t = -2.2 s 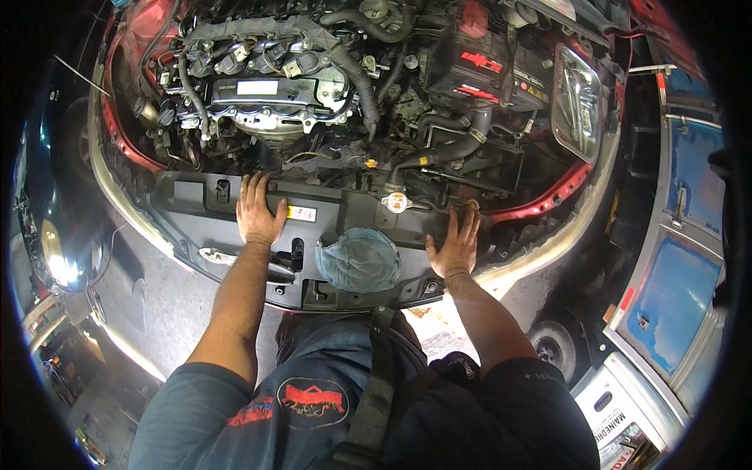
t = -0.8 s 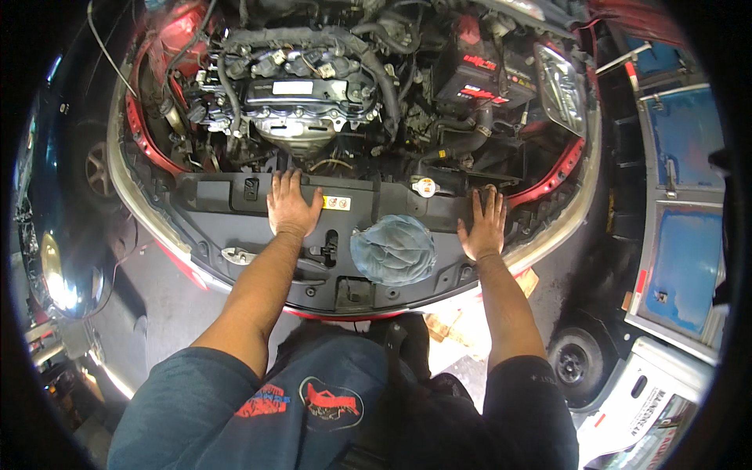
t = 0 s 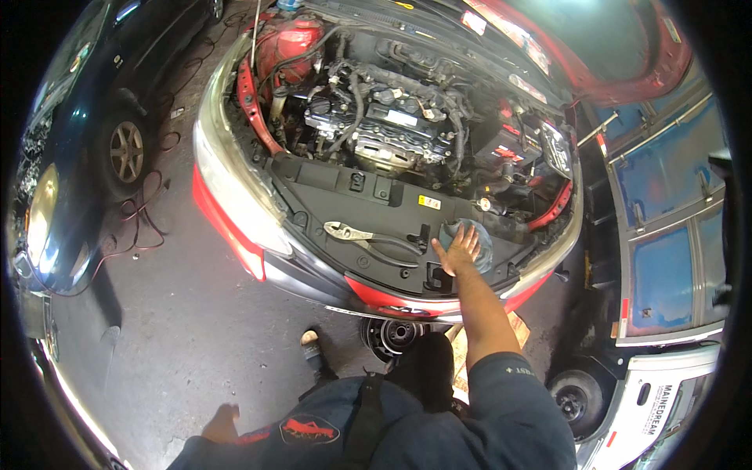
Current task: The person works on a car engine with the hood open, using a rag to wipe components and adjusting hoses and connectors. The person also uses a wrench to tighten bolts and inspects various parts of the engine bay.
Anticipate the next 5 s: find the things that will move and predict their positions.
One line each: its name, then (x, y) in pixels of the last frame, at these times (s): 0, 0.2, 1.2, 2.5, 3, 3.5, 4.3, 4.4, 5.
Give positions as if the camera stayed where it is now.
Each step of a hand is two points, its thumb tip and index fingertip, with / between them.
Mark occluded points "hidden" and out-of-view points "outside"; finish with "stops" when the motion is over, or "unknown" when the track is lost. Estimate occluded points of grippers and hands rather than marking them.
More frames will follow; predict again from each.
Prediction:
left hand: (243, 406)/(238, 401) (249, 419)/(248, 420) (234, 346)/(249, 359) unknown

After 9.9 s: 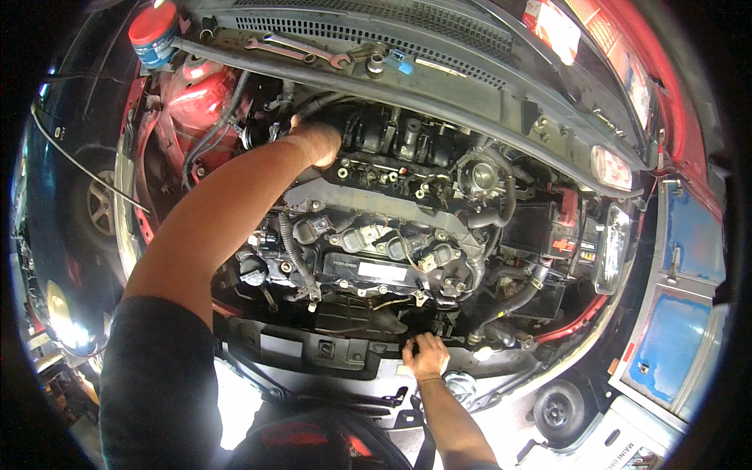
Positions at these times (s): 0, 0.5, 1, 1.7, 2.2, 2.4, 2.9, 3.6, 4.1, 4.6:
left hand: (321, 162)/(317, 148) (269, 114)/(267, 109) (226, 79)/(220, 64) (229, 77)/(226, 61) (229, 78)/(224, 60) (227, 78)/(222, 61) (227, 78)/(223, 60) (226, 78)/(222, 60) (226, 79)/(219, 61) (221, 81)/(215, 64)
right hand: (410, 343)/(416, 344) (413, 346)/(419, 348) (417, 352)/(422, 350) (421, 360)/(425, 357) (422, 284)/(412, 272) (388, 183)/(379, 168) (401, 180)/(395, 167) (389, 178)/(383, 166) (411, 177)/(400, 159) (404, 171)/(399, 165)

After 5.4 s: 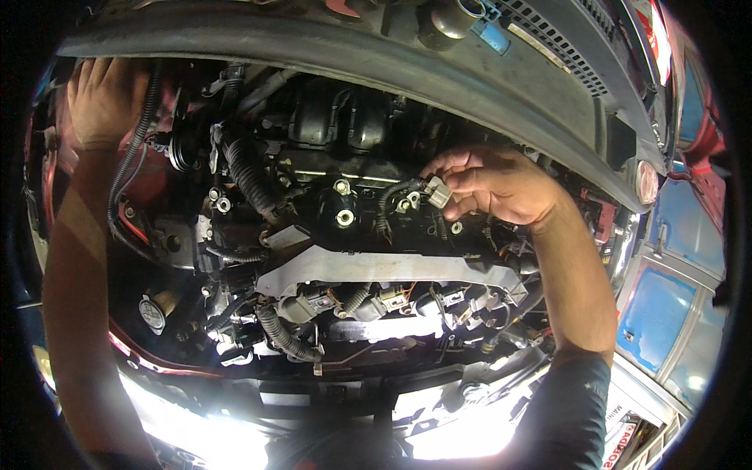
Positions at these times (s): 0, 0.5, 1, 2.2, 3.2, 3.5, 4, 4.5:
gray wiring connector: (438, 192) (441, 199) (416, 174) hidden hidden hidden hidden hidden
wiring connector with orange and white tip: (427, 186) (427, 186) (427, 186) (427, 186) (427, 186) (427, 186) (423, 186) (458, 178)
right hand: (454, 179)/(427, 169) (452, 215)/(431, 194) (410, 187)/(407, 173) (394, 205)/(375, 187) (402, 204)/(378, 194) (477, 192)/(465, 177) (447, 207)/(424, 164) (465, 200)/(459, 176)

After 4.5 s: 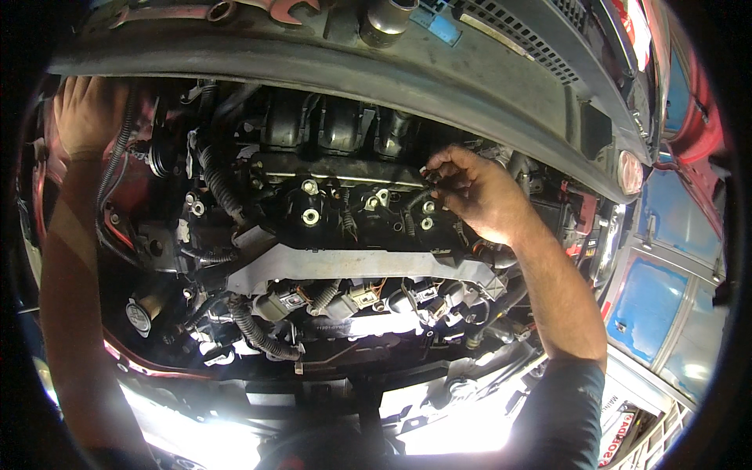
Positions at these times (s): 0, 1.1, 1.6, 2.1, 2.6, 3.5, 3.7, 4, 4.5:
right hand: (437, 196)/(431, 173) (438, 190)/(425, 158) (440, 184)/(430, 153) (438, 191)/(428, 161) (433, 192)/(414, 174) (419, 207)/(407, 199) (424, 207)/(418, 191) (424, 216)/(421, 194) (420, 214)/(410, 195)

